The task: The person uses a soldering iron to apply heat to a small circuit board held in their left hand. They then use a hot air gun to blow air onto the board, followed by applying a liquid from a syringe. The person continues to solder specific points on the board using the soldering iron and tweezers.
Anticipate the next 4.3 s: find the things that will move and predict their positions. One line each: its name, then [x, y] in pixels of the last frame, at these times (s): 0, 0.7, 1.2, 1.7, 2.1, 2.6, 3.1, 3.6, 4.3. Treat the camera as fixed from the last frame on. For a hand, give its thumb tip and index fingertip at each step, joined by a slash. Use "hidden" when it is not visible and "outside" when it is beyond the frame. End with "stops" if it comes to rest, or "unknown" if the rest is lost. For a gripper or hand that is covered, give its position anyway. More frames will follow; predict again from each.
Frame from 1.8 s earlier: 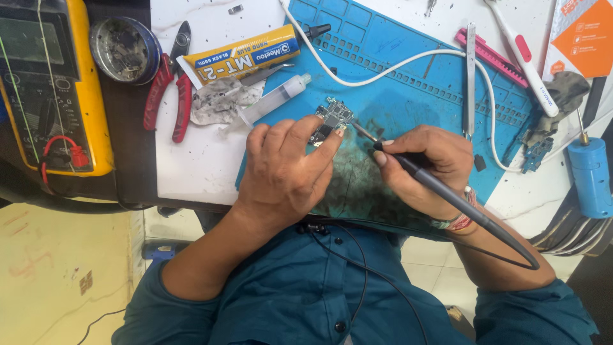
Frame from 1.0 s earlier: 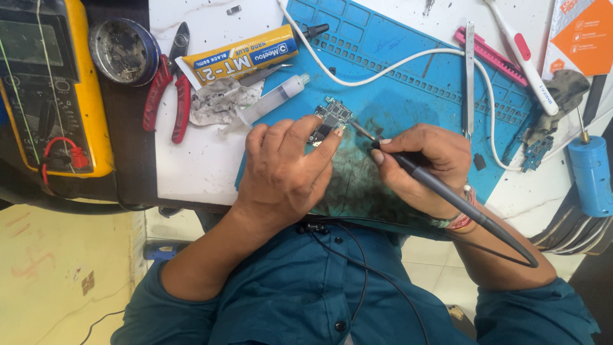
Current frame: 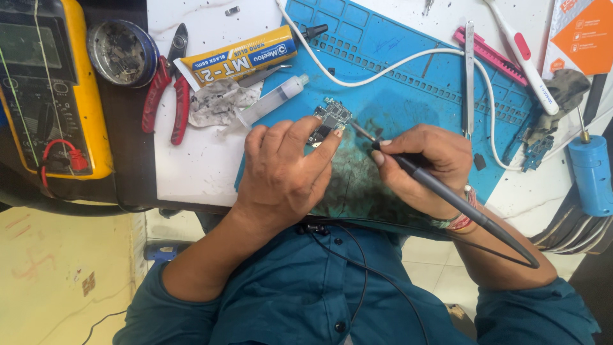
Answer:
soldering iron with dark handle: [436, 185] [437, 184] [440, 181] [442, 181] [451, 179] [449, 182] [449, 175] [444, 163] [449, 174]
small circuit board: [330, 119] [331, 118] [330, 118] [331, 119] [337, 122] [340, 122] [340, 121] [336, 114] [343, 126]
left hand: [325, 161]/[336, 133] [326, 160]/[336, 132] [326, 160]/[336, 132] [328, 154]/[325, 123] [328, 153]/[329, 122] [323, 159]/[337, 126] [319, 160]/[333, 123] [320, 159]/[330, 125] [326, 159]/[334, 130]
right hand: [378, 154]/[388, 147] [381, 153]/[389, 145] [386, 147]/[394, 141] [392, 145]/[399, 140] [399, 141]/[409, 135] [393, 145]/[404, 140] [399, 136]/[408, 129] [404, 119]/[414, 114] [400, 127]/[409, 123]

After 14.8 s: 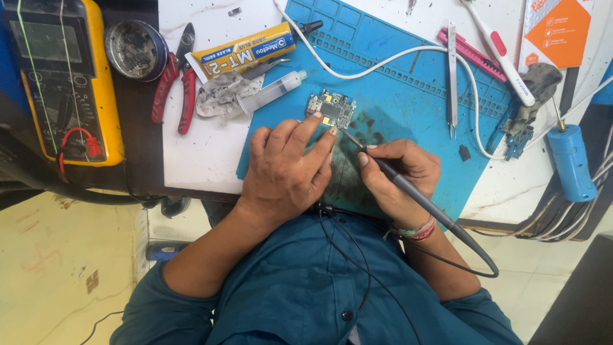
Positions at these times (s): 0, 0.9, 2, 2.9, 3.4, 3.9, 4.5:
soldering iron with dark handle: [411, 190] [411, 190] [439, 199] hidden hidden hidden hidden
small circuit board: [331, 109] [332, 109] [330, 105] [329, 96] stops
white and pink toothbrush: [497, 44] [497, 44] [497, 44] [497, 44] [497, 44] [497, 44] [508, 26]
left hand: [328, 155]/[331, 130] [329, 155]/[331, 130] [327, 155]/[325, 127] [278, 214]/[289, 183] [161, 187]/[103, 162] [264, 228]/[239, 235] [331, 132]/[330, 77]
right hand: [364, 154]/[371, 153] [363, 154]/[369, 152] [399, 146]/[408, 144] unknown

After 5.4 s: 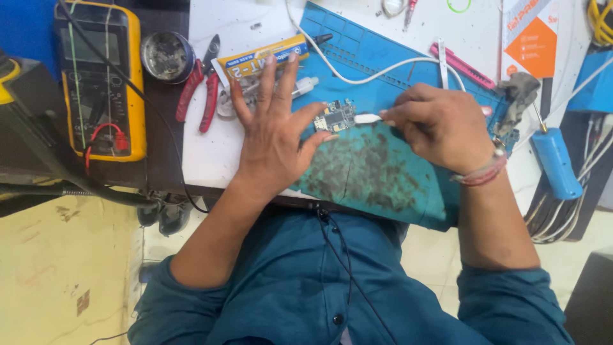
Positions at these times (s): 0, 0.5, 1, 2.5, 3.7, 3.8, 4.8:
white and pink toothbrush: [421, 115] [406, 117] [450, 112] [459, 96] [459, 101] [459, 102] [457, 109]
yellow squeeze bottle: hidden hidden hidden outside [313, 103] [313, 103] outside
left hand: [331, 139]/[322, 114] [330, 139]/[322, 113] [332, 139]/[321, 113] [380, 19]/outside [297, 110]/[313, 97] [295, 111]/[315, 92] outside
right hand: [400, 122]/[382, 114] [385, 131]/[366, 125] [420, 112]/[417, 107] [432, 82]/[439, 77] [430, 84]/[437, 82] [431, 85]/[438, 81] [424, 98]/[425, 89]

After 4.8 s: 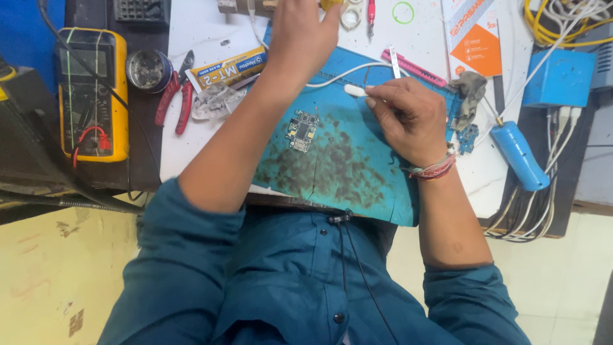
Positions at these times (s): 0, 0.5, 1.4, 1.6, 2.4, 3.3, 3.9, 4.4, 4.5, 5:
white and pink toothbrush: [397, 103] [367, 121] [362, 125] [363, 122] [365, 123] [365, 121] [363, 130] [415, 103] [445, 94] [443, 90]
left hand: [336, 10]/outside [301, 152]/[290, 117] [302, 150]/[292, 115] [302, 151]/[292, 116] [303, 150]/[294, 116] [303, 152]/[292, 117] [305, 154]/[291, 117] [306, 154]/[287, 111] [302, 156]/[286, 106] [313, 162]/[282, 109]
right hand: [373, 98]/[371, 89] [342, 134]/[322, 122] [342, 131]/[320, 119] [342, 130]/[319, 118] [340, 137]/[320, 130] [338, 141]/[315, 133] [335, 144]/[314, 138] [388, 102]/[371, 89] [417, 82]/[405, 70] [391, 101]/[402, 101]

